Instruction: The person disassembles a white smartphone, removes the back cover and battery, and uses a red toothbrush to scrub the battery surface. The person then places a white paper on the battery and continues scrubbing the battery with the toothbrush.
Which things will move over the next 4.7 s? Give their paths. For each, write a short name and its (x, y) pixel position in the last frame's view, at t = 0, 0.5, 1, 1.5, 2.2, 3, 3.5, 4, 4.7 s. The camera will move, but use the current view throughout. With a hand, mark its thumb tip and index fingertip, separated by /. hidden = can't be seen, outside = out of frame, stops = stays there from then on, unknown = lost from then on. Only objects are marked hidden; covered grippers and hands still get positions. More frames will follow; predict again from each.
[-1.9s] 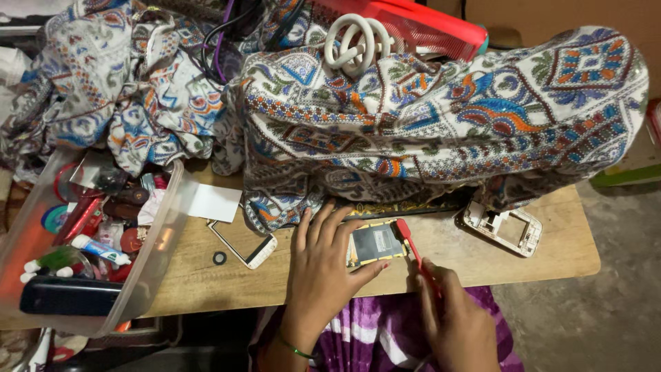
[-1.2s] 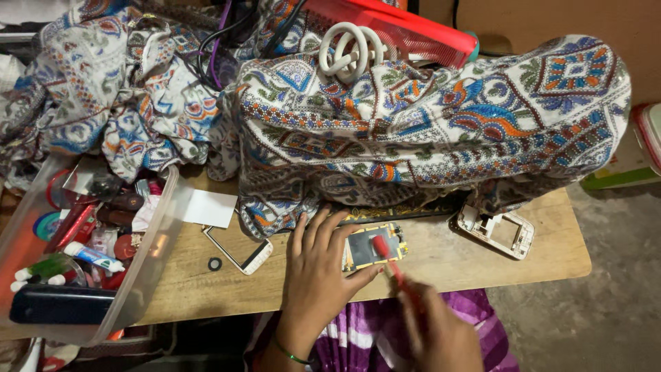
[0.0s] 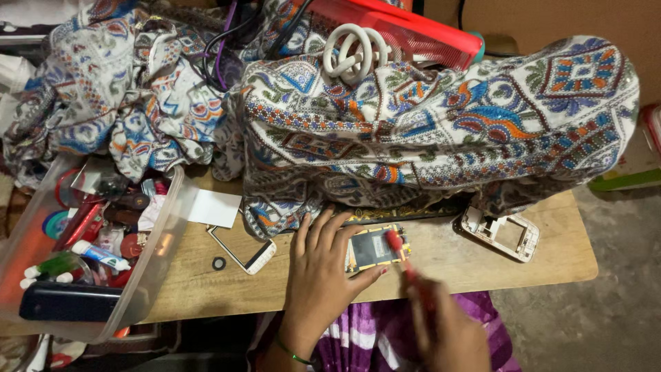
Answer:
red toothbrush: (408, 269) (413, 265) (410, 262) (414, 261) (418, 256) (403, 266) (403, 263) (401, 264) (408, 258)
right hand: (410, 297)/(416, 281) (414, 295)/(423, 278) (412, 291)/(420, 273) (414, 288)/(422, 268) (416, 282)/(427, 266) (408, 288)/(417, 274) (407, 286)/(414, 272) (406, 291)/(414, 275) (409, 289)/(416, 269)

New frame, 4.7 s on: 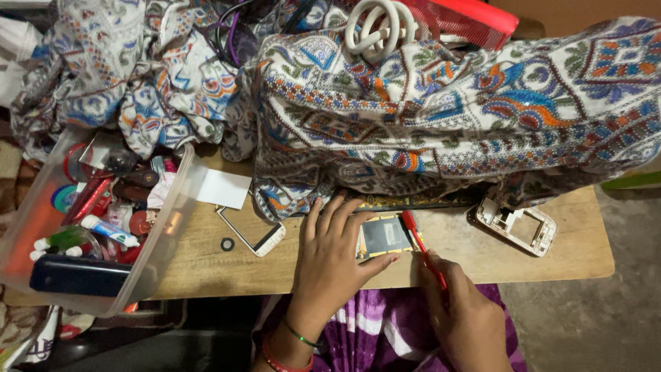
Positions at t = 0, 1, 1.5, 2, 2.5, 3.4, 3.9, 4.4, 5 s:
red toothbrush: (423, 250) (418, 257) (418, 260) (439, 244) (394, 269) (425, 242) (400, 234) (402, 230) (406, 249)
left hand: (396, 257)/(366, 214) (396, 256)/(366, 215) (395, 257)/(366, 215) (362, 259)/(333, 199) (358, 255)/(337, 213) (375, 262)/(362, 206) (375, 257)/(359, 210) stops
right hand: (423, 281)/(431, 261) (419, 282)/(427, 268) (418, 282)/(429, 266) (445, 274)/(453, 253) (405, 300)/(408, 276) (438, 275)/(439, 248) (420, 270)/(416, 237) (431, 273)/(424, 236) (439, 275)/(429, 247)

